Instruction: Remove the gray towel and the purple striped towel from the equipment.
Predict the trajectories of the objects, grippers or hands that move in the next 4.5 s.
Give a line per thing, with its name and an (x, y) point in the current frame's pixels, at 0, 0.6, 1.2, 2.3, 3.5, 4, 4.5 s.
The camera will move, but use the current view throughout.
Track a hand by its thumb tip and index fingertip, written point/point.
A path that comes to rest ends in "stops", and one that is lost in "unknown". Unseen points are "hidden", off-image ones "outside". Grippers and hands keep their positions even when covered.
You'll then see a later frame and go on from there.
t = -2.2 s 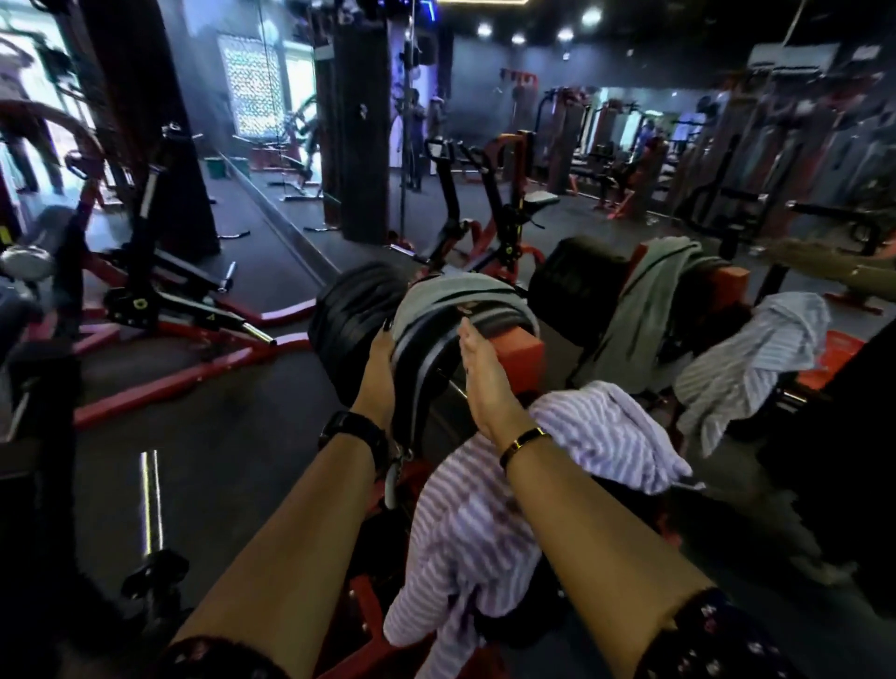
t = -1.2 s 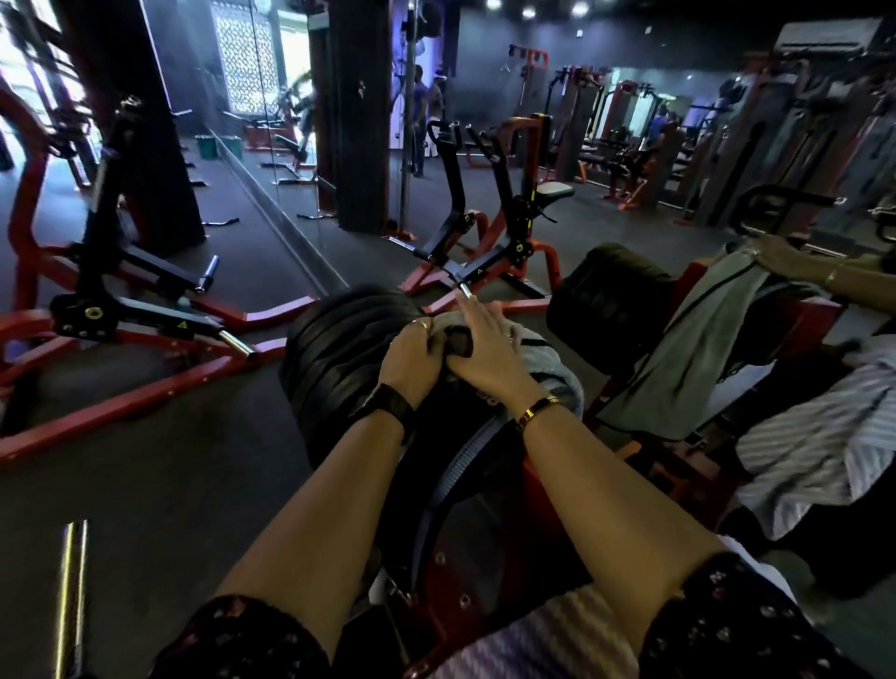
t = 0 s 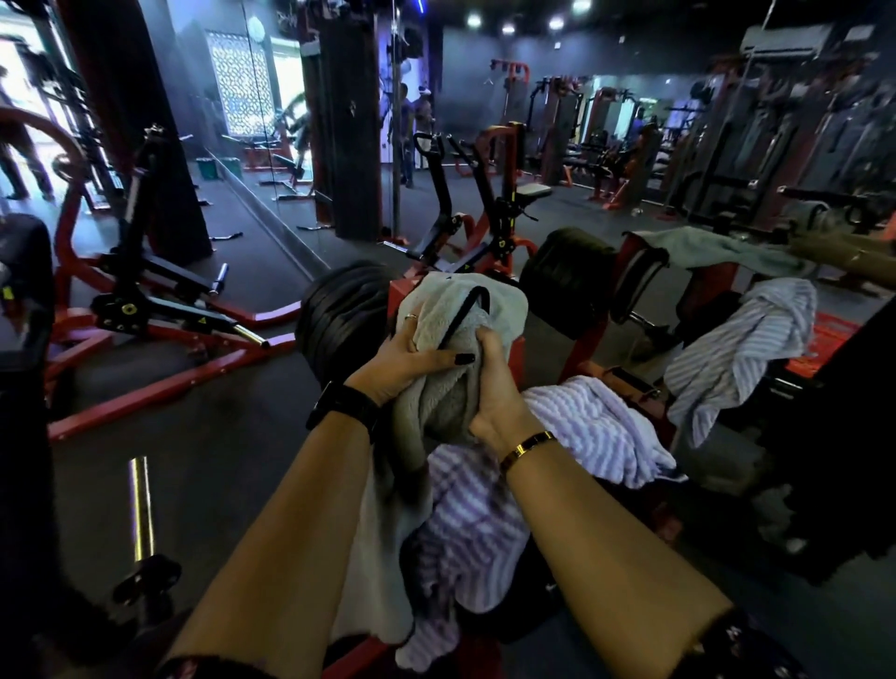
gray towel: (427, 392) (461, 388) (458, 386) (354, 482) hidden hidden hidden
purple striped towel: (497, 497) (497, 497) (527, 497) (453, 488) hidden hidden hidden
left hand: (470, 361)/(455, 301) (494, 376)/(495, 347) (470, 380)/(471, 355) (360, 408)/(322, 353) unknown
right hand: (471, 325)/(431, 335) (527, 364)/(542, 366) (524, 410)/(541, 400) (386, 332)/(386, 355) unknown

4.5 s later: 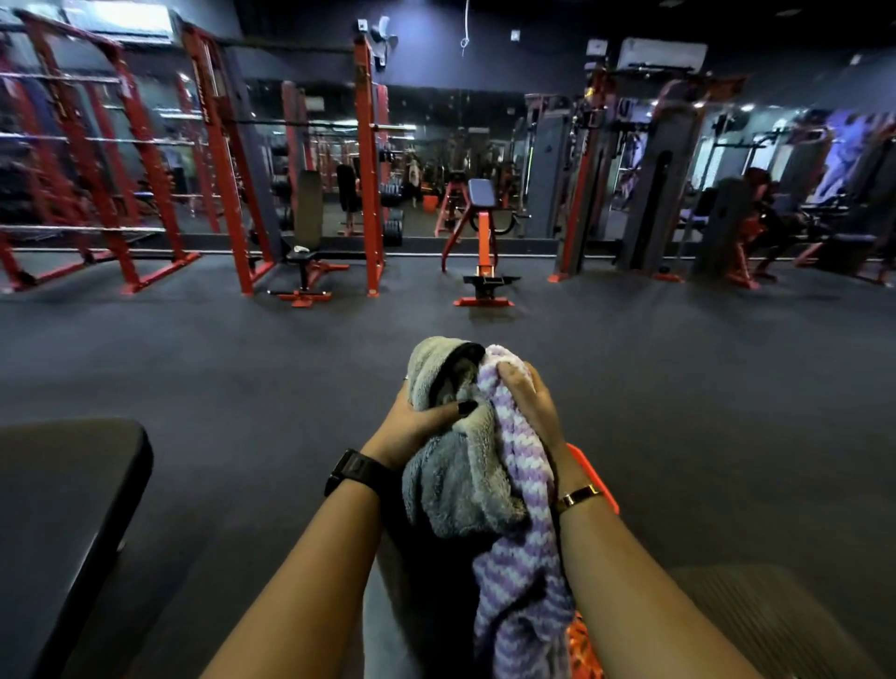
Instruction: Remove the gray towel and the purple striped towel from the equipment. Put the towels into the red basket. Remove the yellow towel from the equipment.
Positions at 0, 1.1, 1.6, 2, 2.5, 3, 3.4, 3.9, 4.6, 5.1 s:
gray towel: (445, 469) (437, 274) (506, 254) (546, 258) (587, 306) (581, 425) (544, 489) (538, 479) (554, 364) hidden
purple striped towel: (525, 511) (454, 311) (539, 301) (569, 307) (590, 318) (588, 426) (559, 499) (555, 486) (562, 491) (562, 491)
left hand: (471, 407)/(461, 366) (471, 264)/(484, 254) (550, 257)/(561, 253) (589, 273)/(603, 274) (614, 323)/(625, 324) (595, 424)/(601, 427) (566, 480)/(567, 485) (565, 467)/(568, 465) (642, 334)/(655, 342) (635, 313)/(660, 331)
right hand: (487, 363)/(491, 370) (485, 245)/(495, 253) (577, 252)/(583, 258) (618, 273)/(623, 279) (631, 312)/(635, 320) (610, 425)/(610, 432) (575, 492)/(575, 497) (578, 487)/(582, 490) (662, 367)/(683, 368) (599, 347)/(627, 357)

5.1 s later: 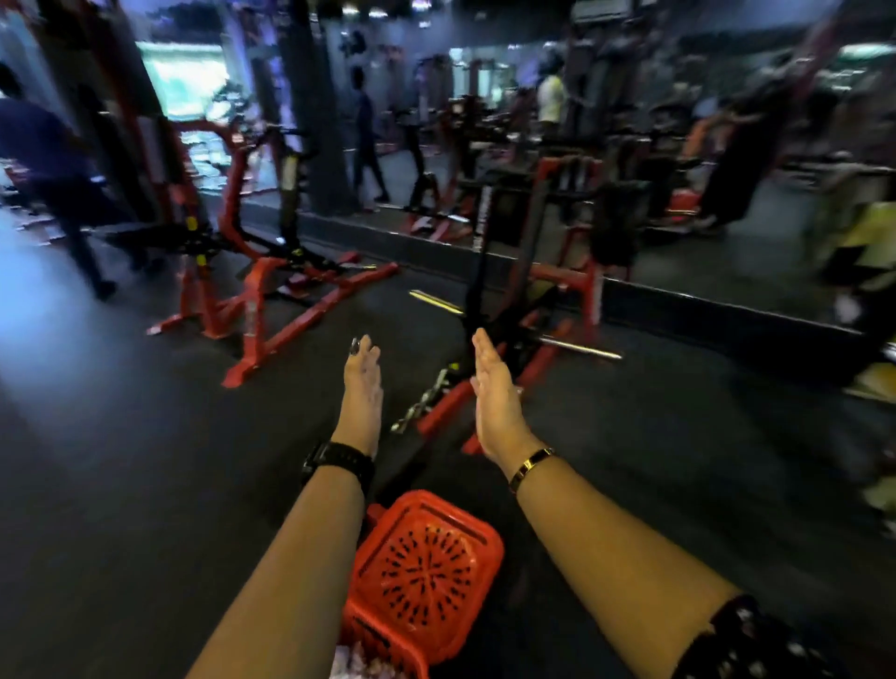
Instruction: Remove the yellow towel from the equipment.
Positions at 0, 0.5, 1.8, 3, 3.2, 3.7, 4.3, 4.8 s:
left hand: (354, 352)/(367, 338) (696, 319)/(698, 314) (796, 182)/(799, 187) outside outside outside outside outside
right hand: (486, 354)/(479, 334) (844, 371)/(838, 350) (855, 203)/(859, 199) outside outside outside outside outside

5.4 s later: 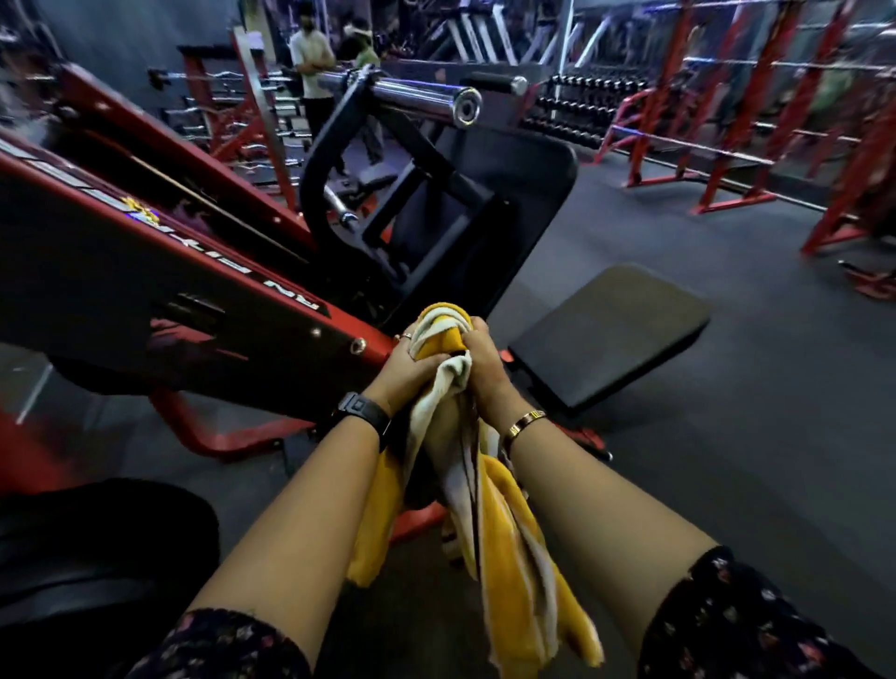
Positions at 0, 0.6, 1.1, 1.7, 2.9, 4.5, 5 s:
yellow towel with white stripes: (462, 455) (451, 465) (449, 456) (508, 401) outside hidden outside
white towel with purple and yellow stripes: (507, 442) (507, 445) (509, 438) (589, 360) outside hidden hidden
left hand: (458, 358)/(450, 332) (471, 403)/(449, 384) (473, 386)/(458, 371) (555, 303)/(552, 296) outside unknown
right hand: (453, 337)/(449, 337) (483, 400)/(506, 377) (505, 392)/(512, 392) (608, 299)/(593, 308) outside unknown

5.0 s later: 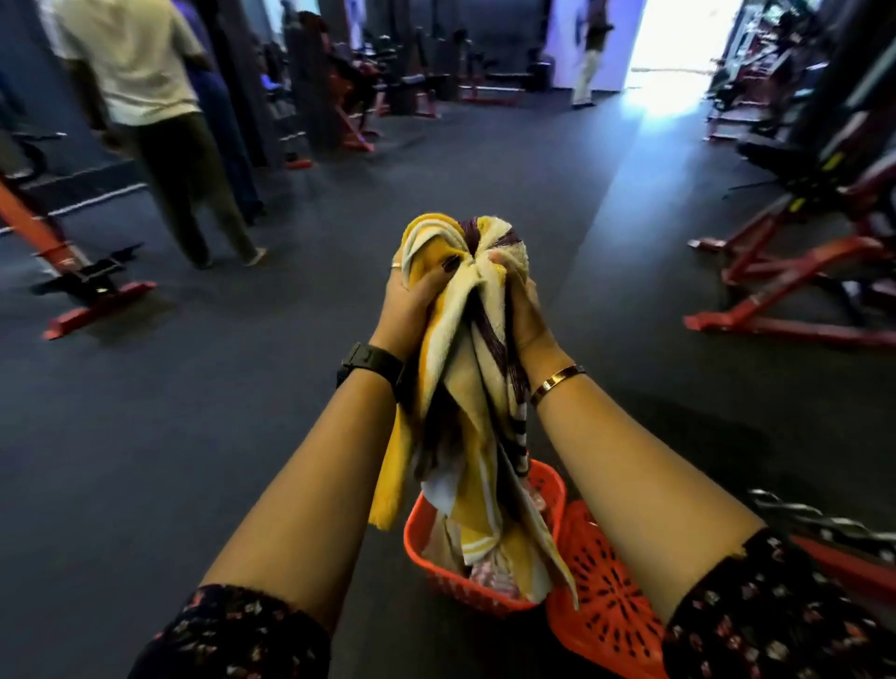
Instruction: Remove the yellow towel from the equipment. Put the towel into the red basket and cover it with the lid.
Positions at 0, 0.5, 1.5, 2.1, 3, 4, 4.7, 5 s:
yellow towel with white stripes: (441, 399) (475, 335) (481, 443) (474, 505) stops
white towel with purple and yellow stripes: hidden (530, 308) (510, 454) (499, 515) (509, 504) stops
red perforated basket lid: (616, 588) (616, 588) (616, 588) (616, 588) (616, 588) (626, 587) (673, 476) (591, 426)
left hand: (457, 268)/(441, 256) (508, 233)/(498, 224) (499, 427)/(491, 414) (481, 500)/(462, 481) (584, 477)/(576, 461) (588, 516)/(565, 511) (611, 406)/(608, 408) (516, 356)/(525, 379)

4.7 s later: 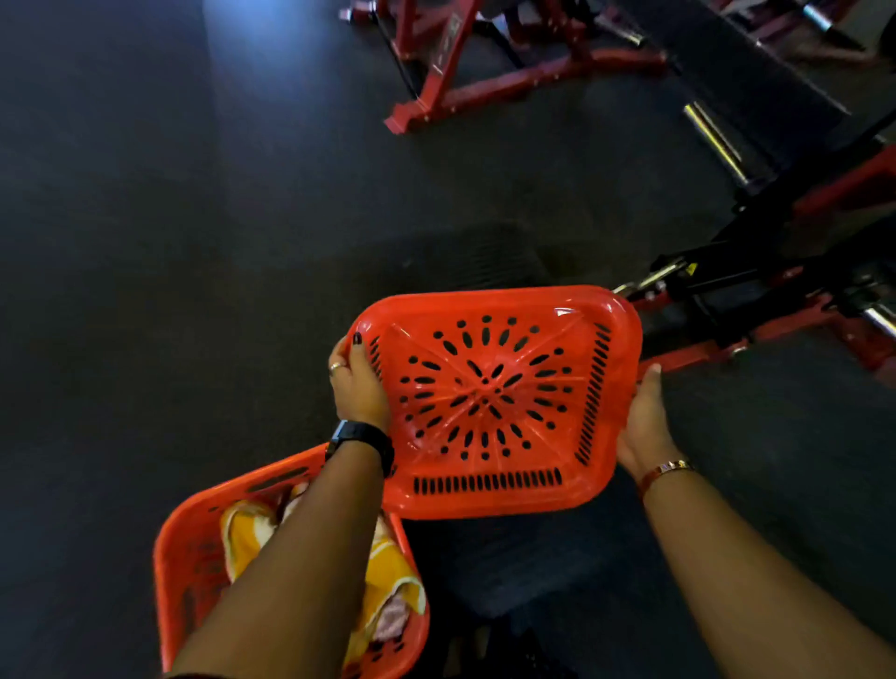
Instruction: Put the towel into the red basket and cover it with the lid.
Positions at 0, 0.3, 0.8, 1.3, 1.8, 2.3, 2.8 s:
red perforated basket lid: (487, 395) (331, 466) (245, 576) (268, 602) (268, 608) (277, 594) (278, 595)
left hand: (348, 345)/(347, 341) (50, 408)/(121, 446) outside/(47, 619) outside/(154, 678) outside/(154, 671) outside/(160, 655) (220, 675)/(166, 641)
right hand: (654, 361)/(607, 380) (580, 406)/(518, 396) (413, 576)/(389, 518) (405, 616)/(382, 556) (357, 613)/(383, 561) (350, 602)/(388, 548) (363, 587)/(390, 543)

